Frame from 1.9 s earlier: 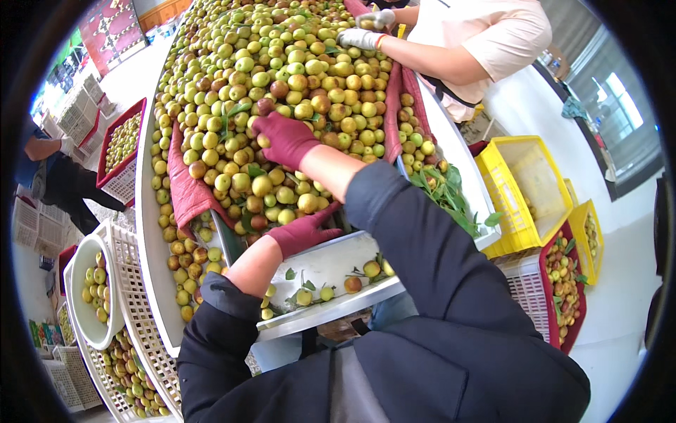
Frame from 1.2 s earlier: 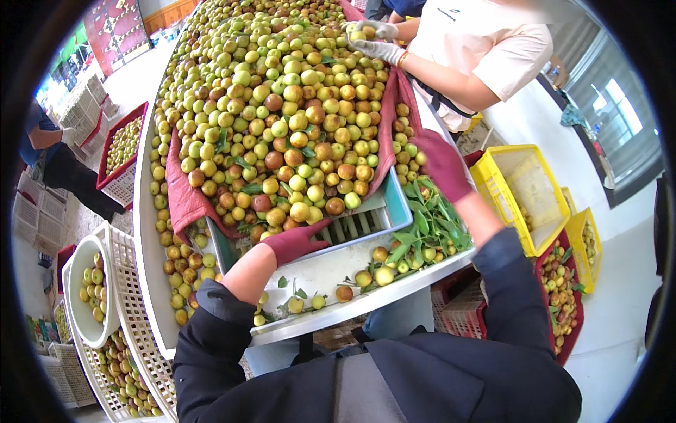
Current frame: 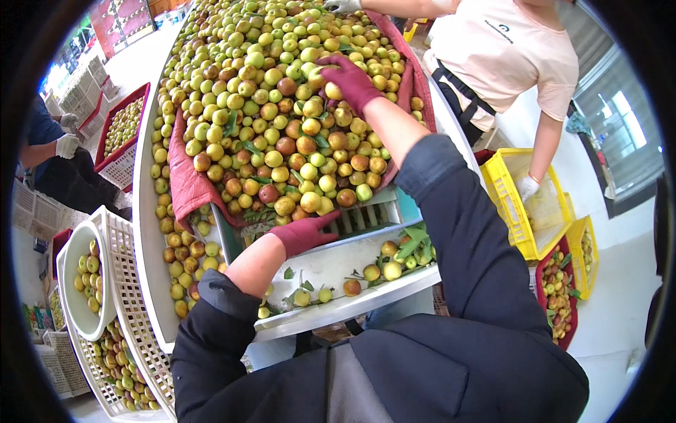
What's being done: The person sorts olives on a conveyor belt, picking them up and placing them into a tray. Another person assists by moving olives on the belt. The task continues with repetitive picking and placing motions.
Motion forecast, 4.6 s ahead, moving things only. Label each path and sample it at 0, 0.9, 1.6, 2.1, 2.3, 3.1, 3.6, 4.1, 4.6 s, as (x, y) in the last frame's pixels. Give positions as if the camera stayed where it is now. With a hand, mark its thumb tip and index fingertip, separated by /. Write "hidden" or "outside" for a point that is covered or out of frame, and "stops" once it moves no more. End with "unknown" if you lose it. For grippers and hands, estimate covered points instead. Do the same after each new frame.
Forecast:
yellow-brown fruit: hidden hidden hidden (297, 130) (347, 135) (534, 186) hidden hidden hidden
left hand: (336, 241)/(338, 212) (329, 240)/(331, 211) (335, 239)/(335, 213) (337, 240)/(339, 213) (337, 240)/(337, 214) (338, 237)/(342, 210) (338, 233)/(340, 208) (323, 242)/(340, 234) (323, 243)/(333, 240)
right hand: (319, 72)/(318, 64) (466, 155)/(459, 144) (297, 148)/(297, 139) (297, 122)/(296, 117) (293, 129)/(293, 123) (538, 176)/(527, 167) (340, 192)/(338, 166) (347, 200)/(323, 188) (330, 211)/(313, 191)

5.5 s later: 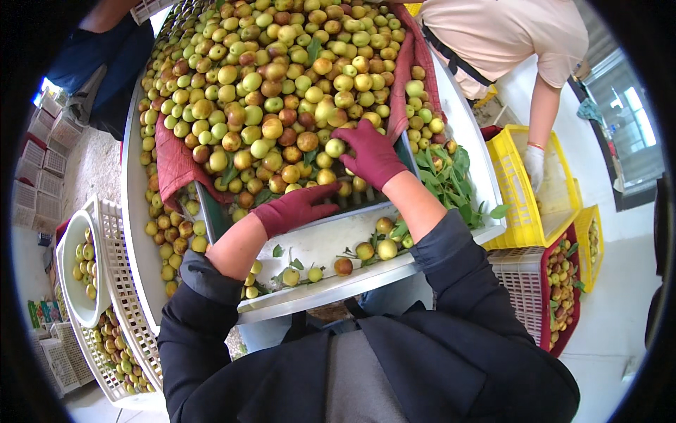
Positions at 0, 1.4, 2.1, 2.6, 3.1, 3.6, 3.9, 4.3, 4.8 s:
left hand: (334, 212)/(338, 189) (326, 216)/(334, 204) (325, 220)/(334, 207) (332, 211)/(330, 177) (332, 211)/(332, 183) (321, 216)/(330, 209) (316, 221)/(335, 214) (314, 224)/(332, 217) (327, 219)/(328, 195)
right hand: (343, 161)/(336, 138) (332, 149)/(326, 128) (328, 145)/(325, 119) (414, 104)/(408, 93) (483, 118)/(474, 102) (292, 196)/(279, 190) (326, 144)/(320, 131) (319, 185)/(309, 165) (320, 184)/(312, 173)

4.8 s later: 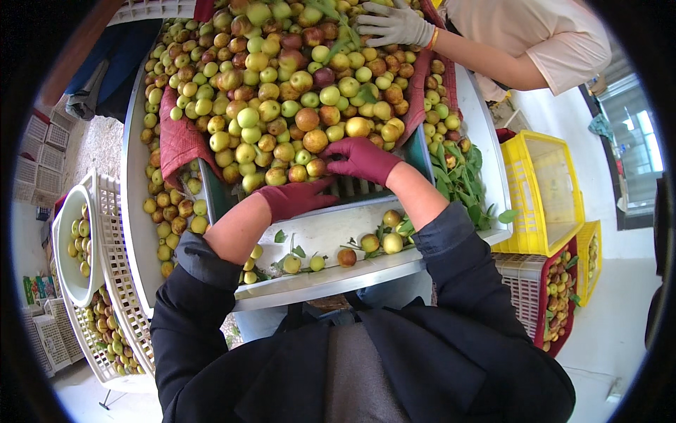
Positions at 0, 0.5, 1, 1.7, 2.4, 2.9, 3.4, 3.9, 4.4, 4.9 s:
orange-yellow fruit: hidden hidden (381, 120) (316, 153) (494, 144) hidden hidden hidden hidden hidden
left hand: (332, 207)/(334, 182) (336, 199)/(341, 165) (338, 199)/(342, 167) (332, 203)/(335, 195) (335, 198)/(337, 168) (337, 199)/(341, 166) (329, 197)/(342, 190) (326, 199)/(328, 194) (339, 203)/(329, 186) (339, 200)/(337, 184)
right hand: (327, 171)/(320, 158) (350, 146)/(351, 135) (369, 122)/(373, 112) (313, 168)/(305, 140) (517, 131)/(498, 119) (525, 140)/(515, 126) (300, 170)/(290, 149) (308, 170)/(292, 155) (325, 125)/(317, 113) (319, 156)/(308, 139)

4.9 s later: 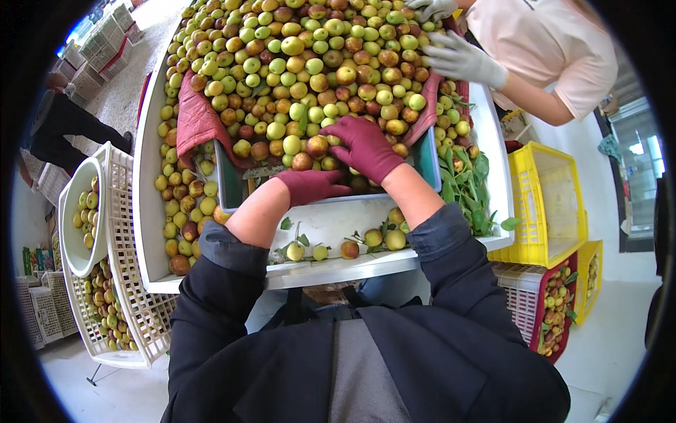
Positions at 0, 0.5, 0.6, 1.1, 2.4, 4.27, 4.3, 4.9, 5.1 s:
left hand: (349, 194)/(349, 179) (323, 197)/(343, 196) (325, 198)/(345, 195) (345, 197)/(343, 175) (353, 202)/(354, 187) (355, 192)/(351, 191) (355, 192)/(351, 191) (355, 190)/(349, 163) (354, 190)/(349, 167)
right hand: (334, 149)/(325, 132) (325, 167)/(315, 151) (324, 166)/(314, 153) (339, 127)/(336, 119) (333, 160)/(327, 148) (370, 112)/(366, 107) (371, 111)/(367, 106) (318, 103)/(309, 95) (313, 95)/(312, 90)

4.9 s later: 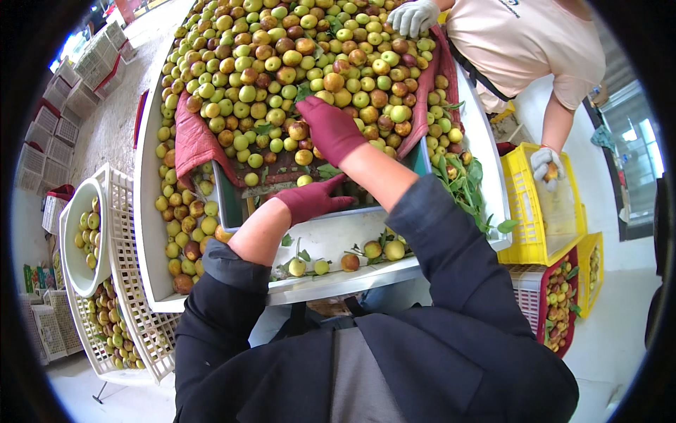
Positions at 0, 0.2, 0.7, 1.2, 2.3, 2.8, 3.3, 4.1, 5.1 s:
left hand: (352, 204)/(345, 177) (351, 204)/(345, 181) (347, 198)/(342, 171) (335, 189)/(335, 166) (345, 202)/(346, 184) (346, 202)/(348, 193) (320, 207)/(346, 198) (319, 206)/(341, 194) (328, 208)/(347, 197)
right hand: (312, 120)/(302, 112) (306, 112)/(305, 107) (393, 154)/(392, 141) (572, 271)/(576, 263) (317, 138)/(308, 128) (278, 161)/(285, 155) (351, 139)/(354, 123) (354, 151)/(351, 132) (313, 152)/(303, 144)

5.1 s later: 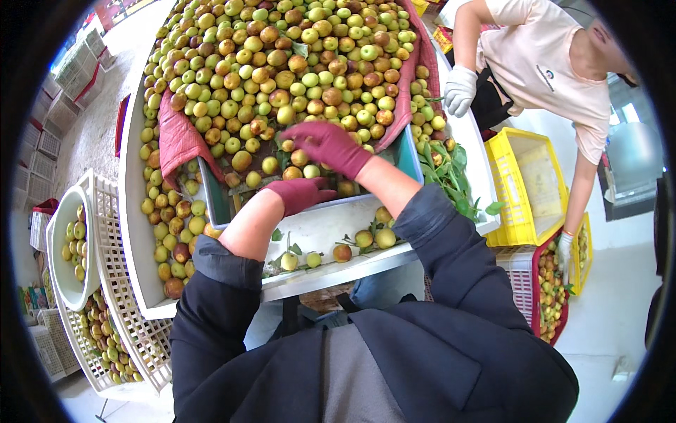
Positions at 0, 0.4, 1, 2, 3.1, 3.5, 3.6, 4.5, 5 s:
pair of yellow-brown fruits: hidden hidden hidden (277, 117) (442, 122) hidden hidden hidden hidden
left hand: (317, 202)/(334, 190) (317, 202)/(336, 197) (326, 201)/(325, 196) (332, 200)/(331, 193) (300, 177)/(307, 143) (323, 159)/(330, 132) (305, 161)/(306, 123) (285, 189)/(290, 145) (255, 137)/(247, 104)
right hand: (301, 145)/(290, 138) (338, 151)/(331, 124) (307, 154)/(297, 132) (286, 139)/(269, 123) (451, 112)/(439, 99) (524, 168)/(518, 153) (506, 148)/(494, 135) (346, 149)/(342, 112) (335, 138)/(332, 112)

